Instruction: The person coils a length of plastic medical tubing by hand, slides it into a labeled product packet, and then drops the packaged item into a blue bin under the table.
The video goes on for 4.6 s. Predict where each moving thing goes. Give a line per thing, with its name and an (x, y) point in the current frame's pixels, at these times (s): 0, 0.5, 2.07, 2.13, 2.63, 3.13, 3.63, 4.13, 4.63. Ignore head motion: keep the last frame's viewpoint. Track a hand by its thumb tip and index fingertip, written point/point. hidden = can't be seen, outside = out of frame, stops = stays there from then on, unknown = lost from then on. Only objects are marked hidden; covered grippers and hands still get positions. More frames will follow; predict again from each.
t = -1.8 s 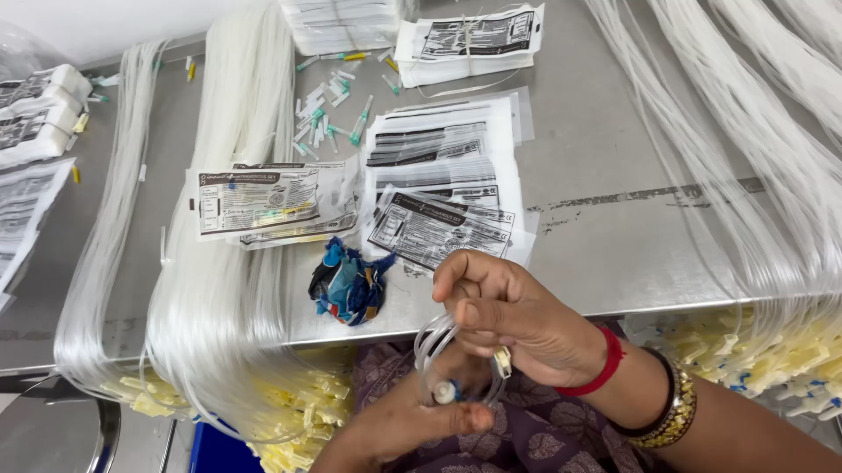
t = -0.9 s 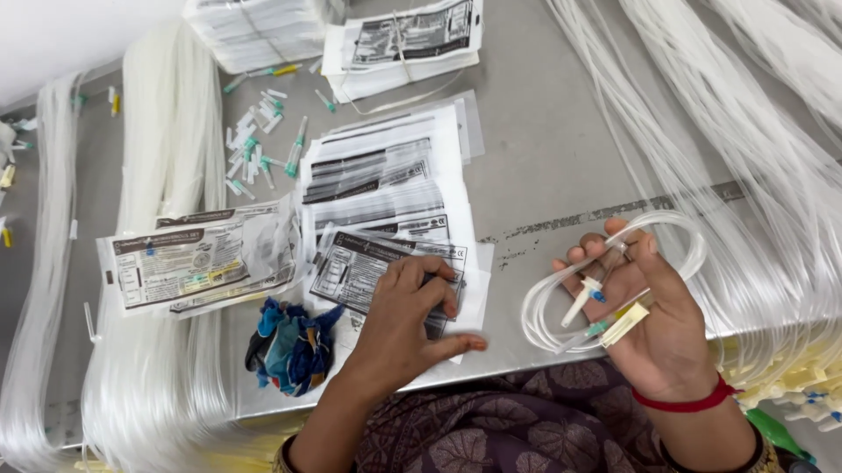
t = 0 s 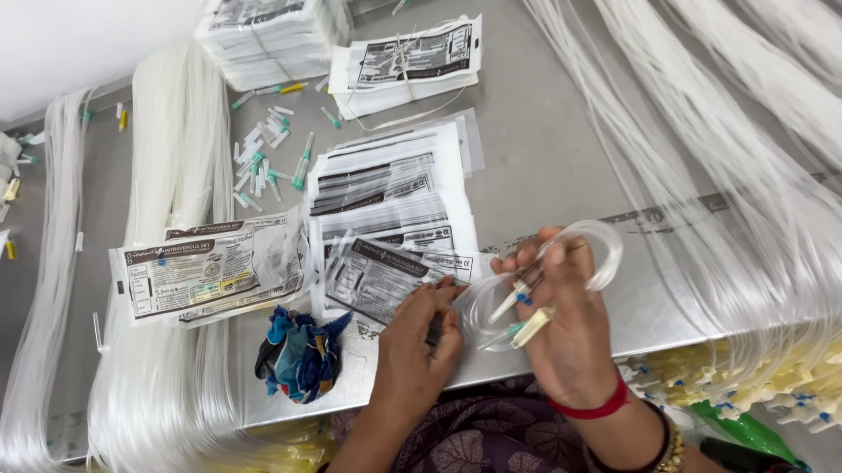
clear IV tubing set: (542, 286) (547, 283) (392, 386) (381, 391) (319, 361) (270, 338) (231, 319) stops
printed product packet: (392, 286) (398, 314) (391, 398) (386, 399) (436, 422) (306, 357) (226, 317) stops
clear IV tubing set: hidden hidden hidden hidden hidden hidden (605, 408) (417, 313) (378, 327)
left hand: (454, 323)/(457, 313) (475, 330)/(471, 332) (472, 372)/(469, 371) (479, 381)/(477, 380) (425, 400)/(434, 369) unknown
right hand: (562, 247)/(542, 240) (542, 241)/(547, 229) (526, 423)/(526, 353) (501, 441)/(504, 382) (516, 434)/(516, 410) (698, 367)/(694, 355) (551, 466)/(535, 434) (590, 279)/(577, 281) (594, 246)/(588, 245)

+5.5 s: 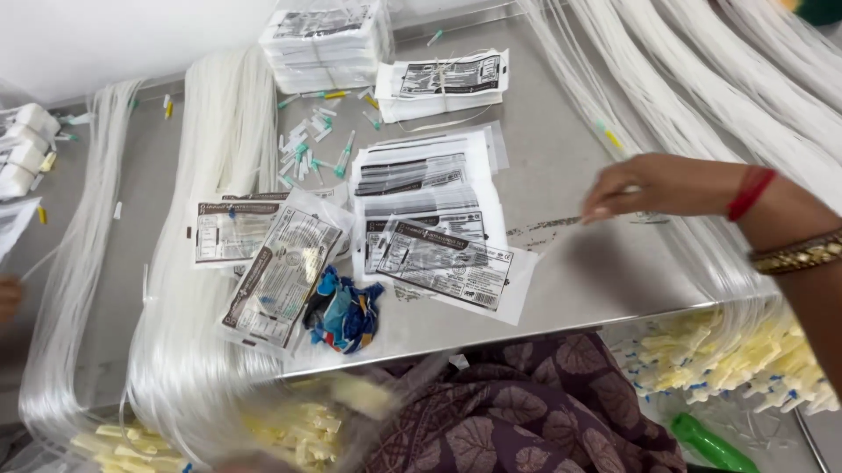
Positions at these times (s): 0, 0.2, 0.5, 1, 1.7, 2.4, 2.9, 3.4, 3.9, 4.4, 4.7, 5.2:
clear IV tubing set: (401, 381) (394, 368) (487, 378) (398, 406) (479, 414) (527, 398) (543, 312) (603, 244) (611, 243) (623, 238) (623, 237) (612, 245)
left hand: (379, 389)/(399, 375) (369, 397)/(386, 380) (438, 450)/(449, 468) outside (445, 429)/(449, 416) (522, 457)/(546, 441) (504, 405)/(509, 384) (350, 308)/(347, 296) (372, 288)/(356, 285) (520, 325)/(488, 300) (509, 306)/(487, 302) (510, 291)/(505, 290)
right hand: (582, 228)/(574, 233) (544, 311)/(542, 311) (567, 277)/(563, 273) (634, 174)/(633, 174) (484, 352)/(477, 353) (598, 391)/(470, 354) (532, 314)/(511, 318) (617, 223)/(593, 225) (622, 224)/(595, 226) (644, 211)/(609, 204) (643, 210)/(607, 204) (627, 214)/(599, 215)

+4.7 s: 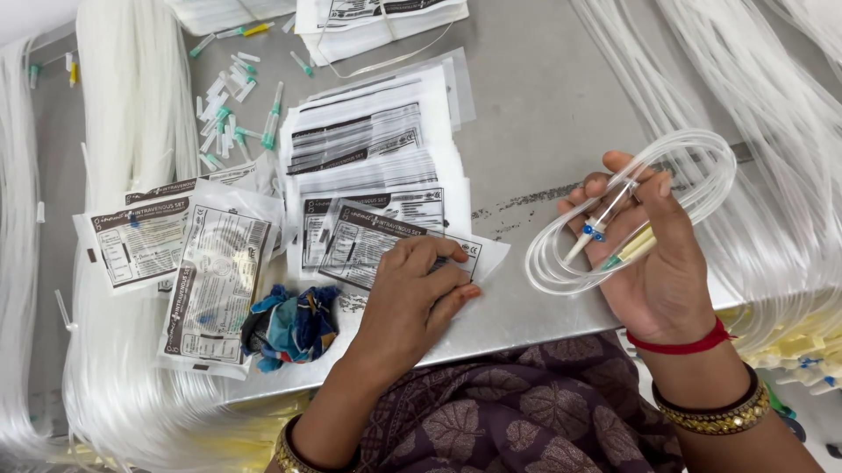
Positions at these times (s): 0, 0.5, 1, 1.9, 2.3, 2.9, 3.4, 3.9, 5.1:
clear IV tubing set: (220, 280) (220, 280) (220, 280) (220, 280) (220, 280) (220, 280) (220, 280) (250, 265) (254, 253)
printed product packet: (218, 279) (218, 279) (218, 279) (218, 279) (218, 279) (218, 279) (218, 279) (248, 266) (252, 254)
clear IV tubing set: (630, 214) (613, 231) (588, 244) (555, 298) (528, 313) (434, 336) (551, 251) (562, 239) (556, 264)
printed product packet: (408, 252) (403, 253) (425, 290) (423, 327) (417, 333) (442, 338) (555, 246) (560, 236) (550, 261)
pile of filled packets: (138, 238) (138, 238) (138, 238) (138, 238) (138, 238) (138, 238) (138, 238) (189, 246) (193, 250)
left hand: (481, 303)/(455, 298) (480, 287)/(473, 288) (506, 303)/(499, 300) (496, 322)/(488, 320) (500, 332)/(495, 330) (522, 367)/(508, 359) (244, 259)/(177, 184) (245, 251)/(218, 152) (245, 229)/(229, 174)
right hand: (662, 176)/(610, 163) (635, 190)/(596, 183) (582, 212)/(571, 195) (574, 281)/(576, 211) (578, 287)/(542, 238) (540, 369)/(544, 336) (676, 247)/(668, 226) (626, 213)/(651, 194) (617, 230)/(638, 215)

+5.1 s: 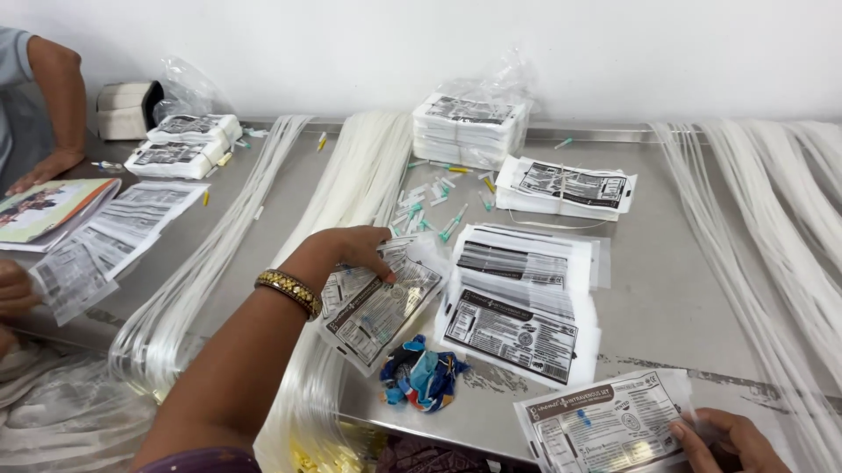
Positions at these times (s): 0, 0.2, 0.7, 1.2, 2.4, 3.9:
printed product packet: (384, 305) (379, 295) (433, 464) outside hidden hidden
clear IV tubing set: (616, 431) (634, 422) hidden hidden hidden hidden
printed product packet: (612, 426) (631, 418) (581, 402) outside hidden hidden
pile of filled packets: (349, 282) (339, 282) outside outside hidden hidden
left hand: (390, 284)/(390, 242) (385, 272)/(383, 243) (395, 454)/(439, 353) outside outside outside
right hand: (684, 422)/(705, 417) (710, 417)/(732, 416) (632, 409)/(652, 403) outside outside outside

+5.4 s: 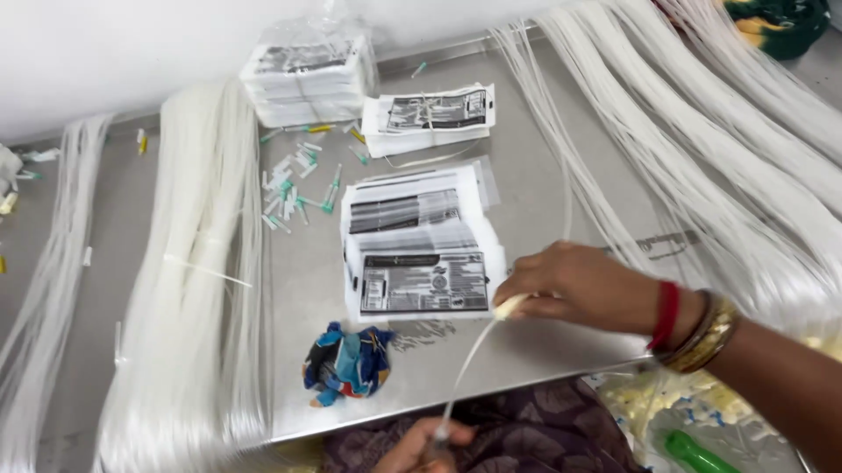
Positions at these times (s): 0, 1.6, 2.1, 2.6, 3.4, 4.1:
clear IV tubing set: (500, 315) (452, 416) (453, 409) (462, 407) (596, 307) (585, 305)
crumpled blue patterned cloth: (346, 363) (346, 363) (346, 363) (346, 363) (357, 353) (321, 369)
right hand: (518, 317)/(500, 306) (533, 324)/(522, 329) (472, 402)/(474, 389) (454, 343)/(439, 339) (602, 267)/(584, 286) (597, 267)/(578, 279)

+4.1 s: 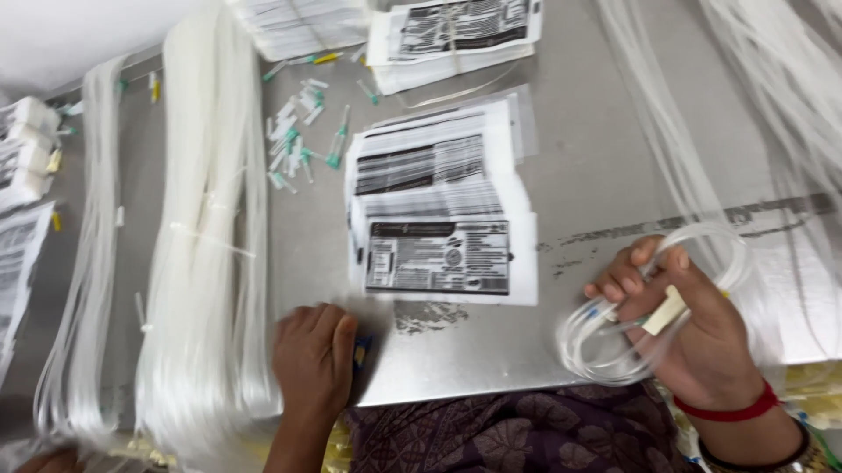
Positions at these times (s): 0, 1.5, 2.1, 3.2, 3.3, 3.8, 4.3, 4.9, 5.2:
clear IV tubing set: (651, 305) (665, 274) (593, 324) (521, 346) (521, 346) (469, 402) outside hidden hidden
printed product packet: (443, 258) (467, 288) (472, 355) (435, 332) (434, 331) (470, 395) outside hidden hidden
clear IV tubing set: hidden hidden hidden hidden hidden hidden hidden (665, 464) (571, 374)
left hand: (354, 313)/(352, 326) (540, 300)/(542, 290) (553, 357)/(554, 353) (524, 364)/(517, 360) (523, 365)/(517, 360) (545, 439)/(541, 427) outside/(479, 464) outside/(535, 425) outside/(521, 468)
right hand: (675, 253)/(644, 269) (682, 227)/(666, 240) (617, 313)/(578, 261) (626, 363)/(618, 347) (629, 353)/(619, 332) (548, 438)/(540, 426) outside outside/(659, 442) (596, 385)/(574, 352)

